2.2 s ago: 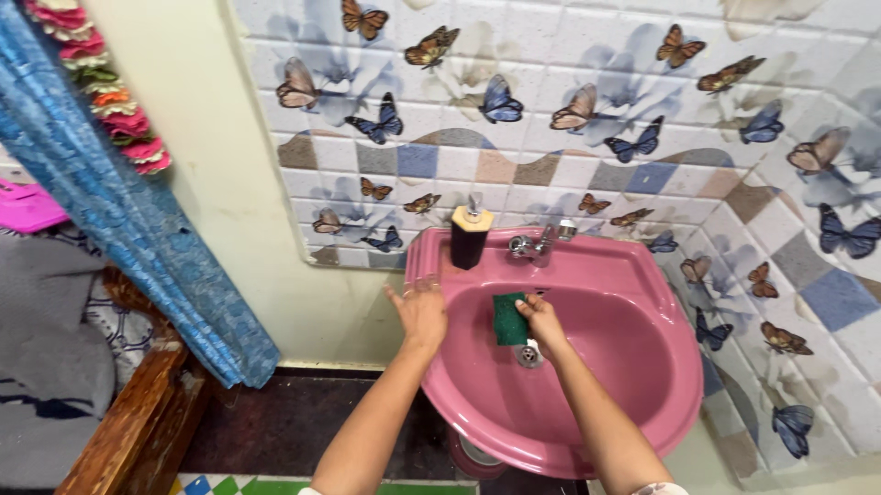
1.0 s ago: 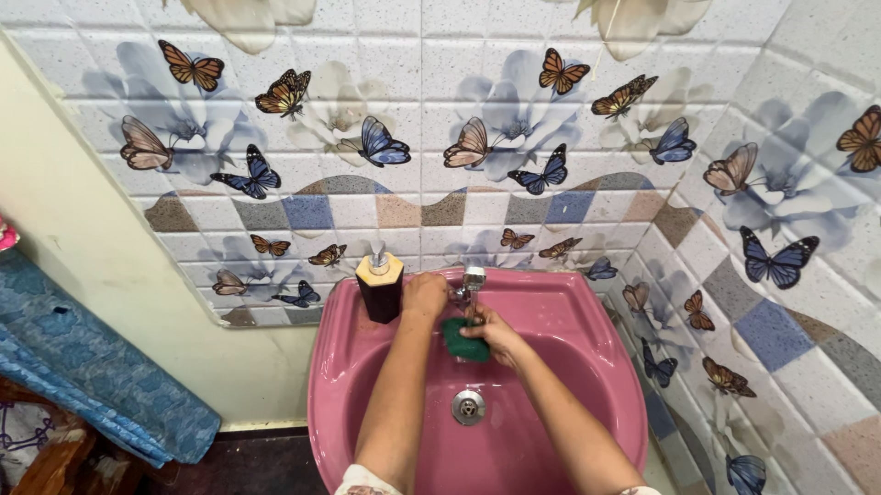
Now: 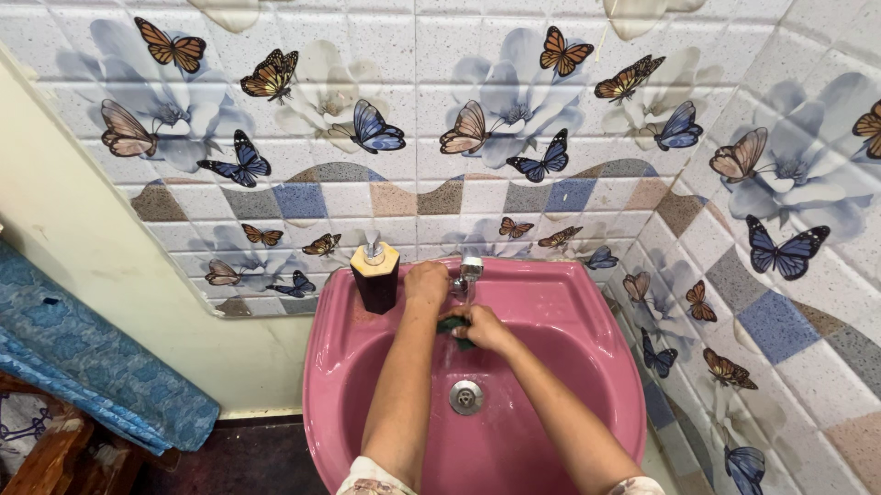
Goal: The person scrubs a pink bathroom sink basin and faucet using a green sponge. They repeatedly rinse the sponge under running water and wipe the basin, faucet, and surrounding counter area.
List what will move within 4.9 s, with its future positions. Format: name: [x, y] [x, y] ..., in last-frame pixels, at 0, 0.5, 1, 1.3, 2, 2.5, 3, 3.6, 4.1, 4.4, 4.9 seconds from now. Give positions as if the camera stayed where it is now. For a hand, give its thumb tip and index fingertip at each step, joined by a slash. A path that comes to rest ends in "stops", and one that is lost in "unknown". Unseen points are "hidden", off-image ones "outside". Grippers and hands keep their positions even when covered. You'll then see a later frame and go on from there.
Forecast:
green scrub sponge: [456, 330] [451, 333] [455, 335] [453, 332] [455, 327] [446, 322] [448, 318] [468, 329] [485, 339] [570, 262] [564, 277]
left hand: [446, 281]/[440, 278] [446, 279]/[440, 276] [448, 280]/[440, 276] [444, 278]/[438, 275] [447, 277]/[440, 274] [447, 280]/[438, 275] [440, 290]/[447, 266] [431, 294]/[451, 272] [431, 292]/[445, 272] [394, 325]/[395, 316] [366, 353]/[363, 332]
right hand: [445, 329]/[442, 317] [447, 332]/[448, 312] [443, 329]/[449, 329] [442, 331]/[439, 322] [454, 314]/[447, 308] [441, 310]/[441, 313] [442, 302]/[448, 299] [456, 301]/[465, 316] [484, 333]/[483, 323] [576, 284]/[570, 266] [529, 300]/[554, 275]

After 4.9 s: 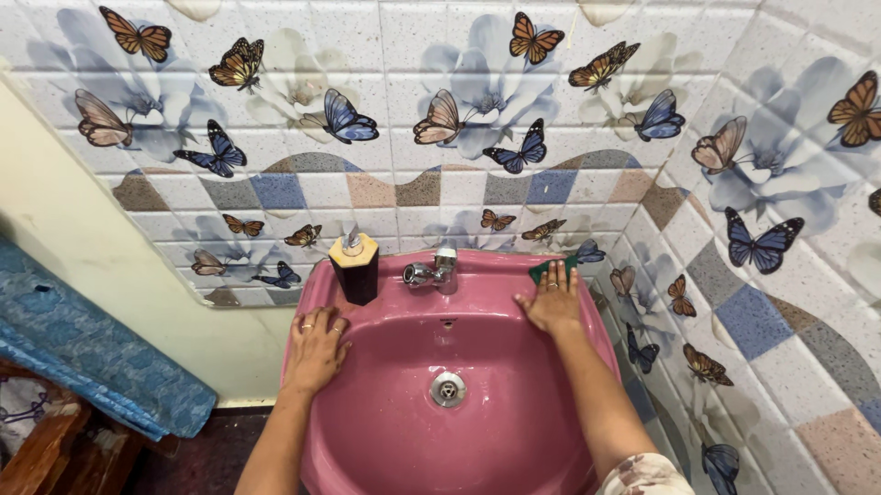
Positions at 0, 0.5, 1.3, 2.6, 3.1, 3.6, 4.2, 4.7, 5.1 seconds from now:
green scrub sponge: [551, 271] [526, 276] [571, 323] [504, 268] [554, 259] [562, 253] [561, 274] [565, 292] [567, 322]
right hand: [516, 293]/[542, 269] [508, 311]/[521, 273] [586, 327]/[572, 312] [503, 284]/[510, 252] [536, 270]/[568, 251] [556, 267]/[573, 256] [561, 297]/[562, 263] [537, 316]/[547, 286] [564, 353]/[562, 310]

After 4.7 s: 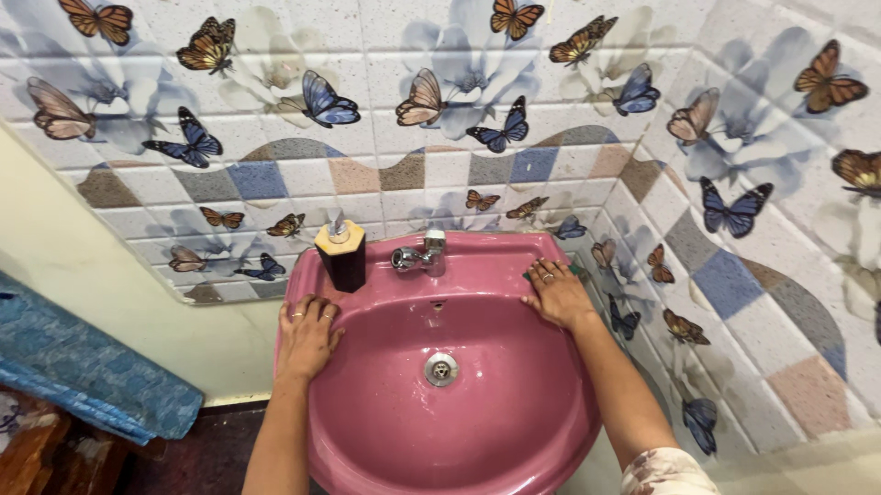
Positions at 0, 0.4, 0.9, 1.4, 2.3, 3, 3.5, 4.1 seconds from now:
green scrub sponge: [549, 272] [553, 300] [579, 333] [579, 344] [584, 329] [575, 391] [583, 367] [591, 408]
left hand: [342, 331]/[336, 311] [339, 330]/[341, 309] [366, 423]/[340, 378] [380, 410]/[337, 386] [363, 408]/[336, 384] [393, 435]/[361, 393] stops
right hand: [524, 297]/[532, 267] [551, 331]/[547, 289] [576, 352]/[570, 326] [569, 363]/[587, 328] [560, 366]/[589, 315] [595, 405]/[566, 388] [592, 367]/[571, 356] [604, 415]/[571, 383]

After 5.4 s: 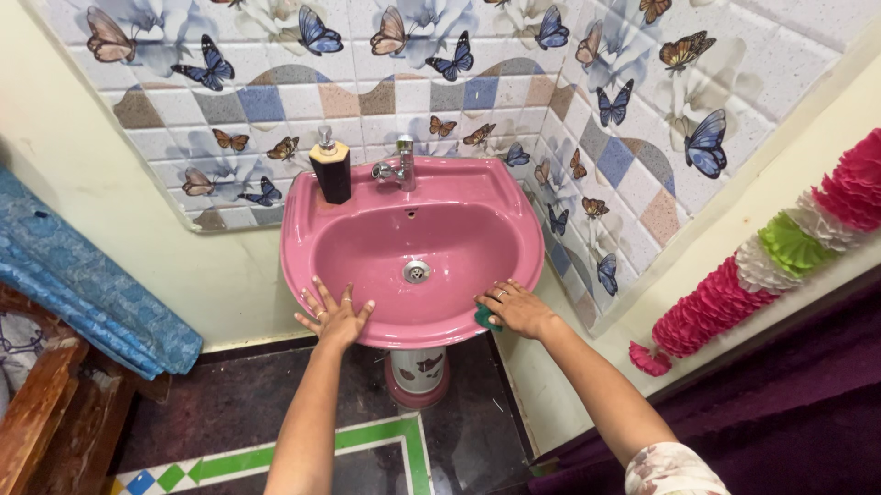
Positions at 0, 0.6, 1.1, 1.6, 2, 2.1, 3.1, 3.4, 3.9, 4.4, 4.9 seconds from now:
green scrub sponge: [487, 316] [500, 308] [505, 309] [474, 326] [447, 335] [442, 336] [389, 337] [373, 336] [333, 318] [330, 311] [312, 292]
left hand: [375, 302]/[349, 283] [487, 308]/[493, 299] [495, 307]/[495, 286] [473, 327]/[474, 303] [449, 337]/[451, 313] [445, 339]/[447, 315] [456, 360]/[436, 311] [438, 367]/[424, 313] [389, 349]/[372, 305] [380, 328]/[355, 306] [362, 314]/[343, 293]
right hand: [490, 321]/[478, 295] [506, 329]/[504, 278] [536, 303]/[504, 282] [521, 299]/[504, 283] [519, 299]/[505, 286] [518, 299]/[506, 285] [515, 301]/[506, 288] [515, 302]/[508, 288] [511, 301]/[506, 287] [507, 297]/[512, 287] [511, 295]/[516, 288]

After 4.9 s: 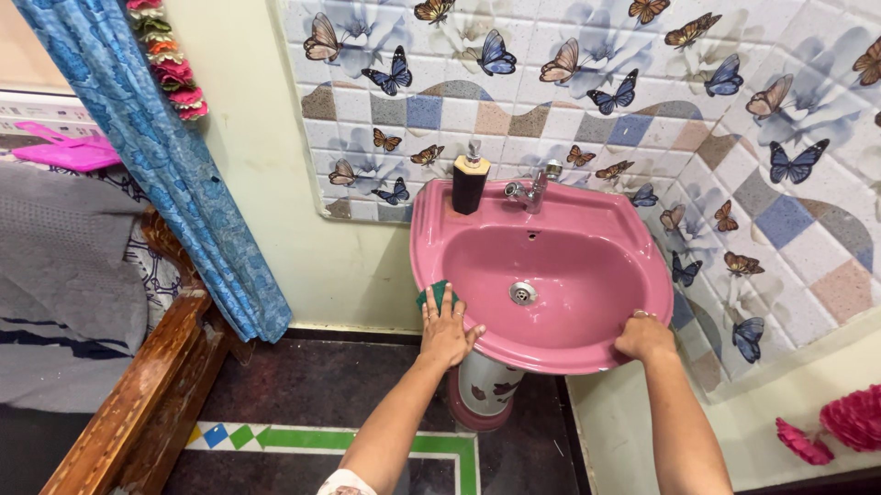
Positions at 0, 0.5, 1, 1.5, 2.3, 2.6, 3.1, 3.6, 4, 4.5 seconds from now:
green scrub sponge: [436, 296] [432, 281] [431, 268] [420, 257] [413, 248] [411, 241] [415, 225] [413, 208] [416, 199] [414, 190]
left hand: [482, 328]/[463, 302] [476, 317]/[458, 299] [472, 311]/[455, 295] [453, 304]/[442, 282] [414, 269]/[417, 253] [415, 271]/[417, 253] [424, 266]/[417, 237] [432, 252]/[415, 211] [438, 251]/[414, 210] [439, 247]/[402, 217]
right hand: [626, 339]/[629, 332] [613, 330]/[618, 324] [544, 300]/[530, 286] [451, 277]/[430, 252] [429, 260]/[426, 251] [426, 255]/[417, 237] [425, 240]/[419, 219] [425, 216]/[422, 207] [422, 207]/[424, 202] [395, 211]/[412, 197]

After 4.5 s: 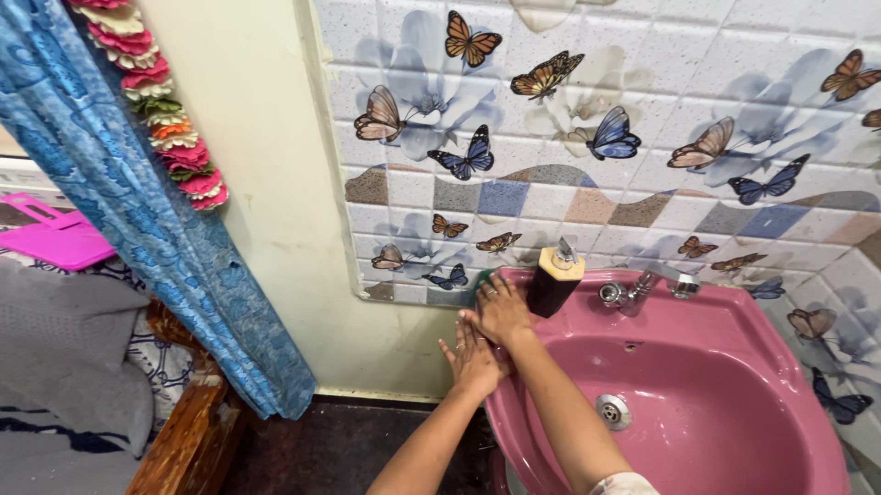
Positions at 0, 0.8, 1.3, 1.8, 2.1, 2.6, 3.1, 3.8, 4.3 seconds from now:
green scrub sponge: [485, 282] [507, 283] [499, 286] [503, 285] [505, 284] [527, 282] [543, 277] [593, 277] [592, 310]
black soap dispenser with yellow top: [555, 282] [555, 282] [555, 280] [514, 265] [470, 306] [507, 355] [508, 363] [507, 364] [515, 364]
left hand: [517, 361]/[468, 315] [489, 344]/[481, 328] [579, 297]/[543, 244] [547, 271]/[493, 237] [503, 308]/[446, 274] [542, 383]/[475, 323] [540, 395]/[496, 353] [541, 392]/[497, 352] [547, 395]/[501, 352]
right hand: [462, 312]/[480, 289] [482, 320]/[501, 283] [482, 328]/[501, 285] [482, 330]/[487, 313] [489, 319]/[502, 280] [506, 315]/[516, 276] [511, 292]/[539, 265] [552, 279]/[614, 270] [567, 319]/[604, 298]

